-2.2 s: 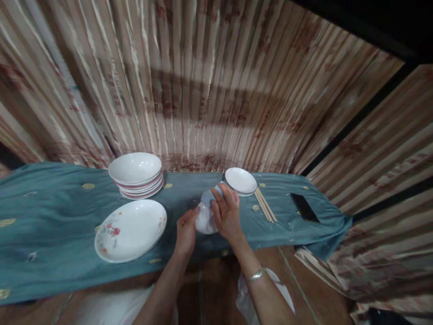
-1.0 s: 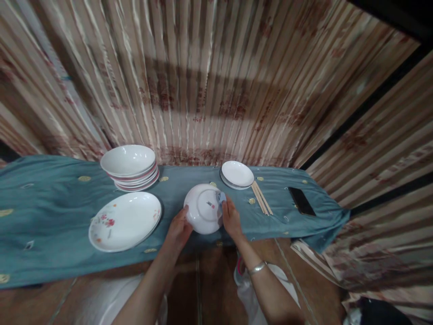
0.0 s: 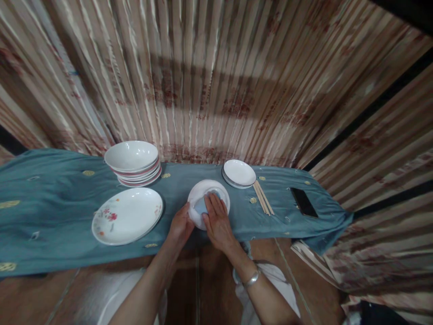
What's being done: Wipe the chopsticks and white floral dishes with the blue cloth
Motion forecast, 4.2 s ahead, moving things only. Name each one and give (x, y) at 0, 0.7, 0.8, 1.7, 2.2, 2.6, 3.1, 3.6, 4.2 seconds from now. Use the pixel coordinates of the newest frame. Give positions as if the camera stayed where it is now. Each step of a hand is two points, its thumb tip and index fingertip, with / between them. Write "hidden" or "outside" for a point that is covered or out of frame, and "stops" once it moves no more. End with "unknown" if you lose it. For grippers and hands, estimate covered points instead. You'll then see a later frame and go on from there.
blue cloth: (202, 205) (212, 210) (210, 212) (194, 193) (225, 188) (228, 200) (220, 213) (194, 229) (187, 211)
right hand: (205, 215)/(205, 196) (215, 219)/(214, 203) (214, 221)/(213, 205) (198, 196)/(194, 187) (228, 188)/(224, 183) (228, 204)/(228, 197) (215, 221)/(224, 209) (195, 241)/(198, 222) (193, 209)/(187, 198)

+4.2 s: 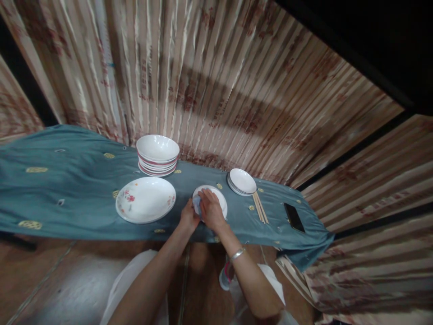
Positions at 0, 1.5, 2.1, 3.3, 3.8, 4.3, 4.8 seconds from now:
blue cloth: (197, 204) (195, 209) (208, 182) (223, 206) (215, 218) (211, 210) (194, 209)
right hand: (202, 203)/(198, 193) (200, 212)/(196, 201) (211, 180)/(209, 185) (224, 209)/(230, 202) (212, 225)/(221, 213) (203, 227)/(198, 212) (196, 211)/(190, 201)

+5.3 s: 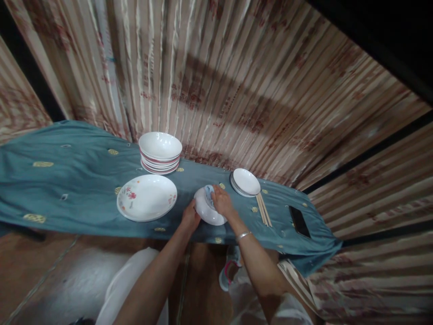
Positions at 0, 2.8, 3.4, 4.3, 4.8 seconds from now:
white floral dish: (211, 206) (219, 190) (221, 189) (218, 198) (219, 202)
blue cloth: (209, 194) hidden (217, 205) (233, 210) (235, 218)
left hand: (196, 198)/(200, 195) (212, 188)/(210, 187) (219, 194)/(217, 197) (221, 211)/(222, 211) (220, 219)/(223, 220)

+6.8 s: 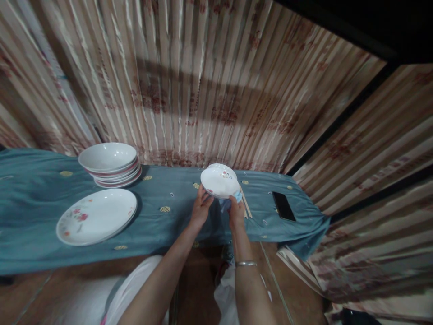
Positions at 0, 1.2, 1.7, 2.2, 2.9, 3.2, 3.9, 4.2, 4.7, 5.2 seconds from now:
blue cloth: (230, 200) (231, 194) (231, 191) (229, 189) (190, 194) (164, 206) (136, 205) (133, 205) (135, 204) (177, 201)
white floral dish: (97, 216) (97, 216) (97, 216) (97, 216) (97, 216) (97, 216) (104, 216) (103, 216) (103, 217) (142, 209)
left hand: (211, 197)/(202, 182) (214, 189)/(206, 177) (216, 190)/(209, 178) (216, 189)/(211, 178) (184, 191)/(178, 180) (156, 195)/(150, 182) (87, 209)/(88, 198) (80, 218)/(82, 211) (77, 219)/(71, 210) (91, 210)/(91, 199)
right hand: (230, 195)/(230, 192) (231, 187)/(230, 187) (229, 188)/(229, 185) (223, 190)/(223, 194) (186, 196)/(183, 199) (157, 208)/(156, 210) (132, 213)/(138, 212) (131, 213)/(136, 213) (132, 206)/(137, 206) (172, 202)/(172, 208)

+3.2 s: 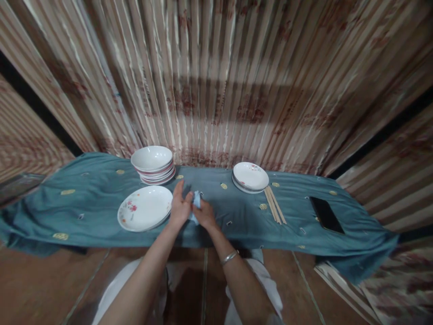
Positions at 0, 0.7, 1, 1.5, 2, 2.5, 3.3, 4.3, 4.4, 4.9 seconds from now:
blue cloth: (196, 202) (172, 200) (170, 200) (172, 199) (209, 198) (240, 206) (235, 202) (204, 191) (200, 194) (203, 214)
white floral dish: (145, 208) (149, 208) (148, 208) (148, 208) (179, 204) (213, 206) (213, 206) (216, 204) stops
left hand: (190, 192)/(184, 180) (137, 200)/(137, 191) (132, 208)/(133, 202) (130, 208)/(126, 200) (142, 202)/(141, 192) (196, 206)/(198, 201) (198, 204)/(200, 201) (199, 207)/(198, 199) (198, 205)/(199, 200) (197, 202)/(201, 199)
right hand: (190, 204)/(189, 206) (169, 206)/(174, 206) (169, 207)/(173, 207) (170, 201)/(174, 201) (204, 199)/(204, 205) (236, 207)/(237, 216) (225, 210)/(223, 206) (201, 200)/(198, 191) (200, 202)/(194, 196) (207, 215)/(202, 220)

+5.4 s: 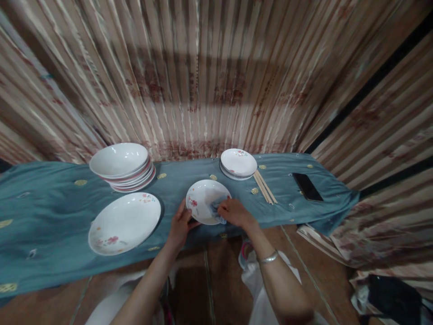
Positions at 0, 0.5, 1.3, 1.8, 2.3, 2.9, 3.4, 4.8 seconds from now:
blue cloth: (218, 209) (218, 186) (190, 196) (211, 219) (217, 204) (203, 195) (205, 216) (216, 180)
left hand: (194, 208)/(188, 197) (195, 209)/(189, 198) (194, 210)/(190, 198) (200, 214)/(191, 198) stops
right hand: (221, 208)/(221, 217) (217, 197)/(212, 192) (194, 206)/(186, 202) (212, 214)/(209, 221) (219, 201)/(220, 206) (205, 202)/(198, 197) (212, 220)/(202, 224) (210, 197)/(207, 185)

